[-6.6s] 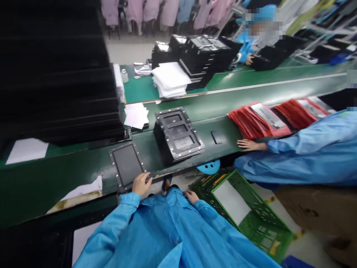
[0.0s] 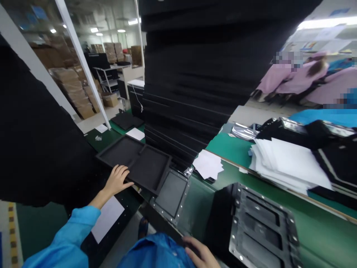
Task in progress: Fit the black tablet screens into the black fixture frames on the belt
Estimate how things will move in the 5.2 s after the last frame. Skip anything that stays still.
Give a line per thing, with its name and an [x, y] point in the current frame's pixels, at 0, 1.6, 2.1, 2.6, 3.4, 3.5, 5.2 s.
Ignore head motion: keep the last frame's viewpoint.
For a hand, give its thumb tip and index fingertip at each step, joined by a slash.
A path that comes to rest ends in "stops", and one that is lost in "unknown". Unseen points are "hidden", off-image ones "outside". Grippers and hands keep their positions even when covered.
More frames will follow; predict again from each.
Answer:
left hand: [134, 182]/[130, 174] [176, 267]/[176, 262] outside outside [141, 247]/[144, 241] [162, 241]/[164, 235] [230, 256]/[215, 240]
right hand: [183, 247]/[178, 239] outside unknown

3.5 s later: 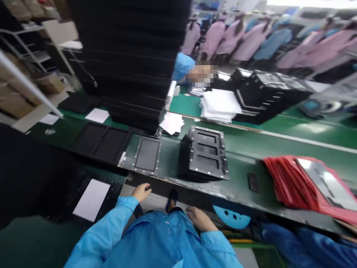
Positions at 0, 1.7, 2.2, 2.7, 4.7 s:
left hand: [149, 190]/[150, 186] [192, 172]/[183, 169] [190, 172]/[184, 170] [190, 174]/[185, 169] [183, 169]/[175, 168]
right hand: [187, 212]/[184, 210] [223, 181]/[222, 177] [224, 181]/[223, 179] [221, 182]/[219, 177] [216, 180]/[219, 177]

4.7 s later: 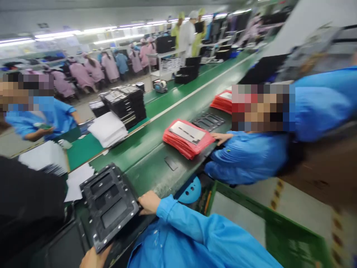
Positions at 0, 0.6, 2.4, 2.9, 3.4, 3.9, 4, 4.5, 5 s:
left hand: [108, 242]/[105, 247] [114, 242]/[111, 244] [117, 241]/[113, 239] [117, 241]/[115, 239] [117, 241]/[114, 241] [116, 243]/[111, 243] [116, 242]/[110, 242] [115, 238]/[111, 237] [116, 238]/[113, 238]
right hand: [138, 217]/[142, 205] [141, 215]/[143, 205] [143, 214]/[143, 205] stops

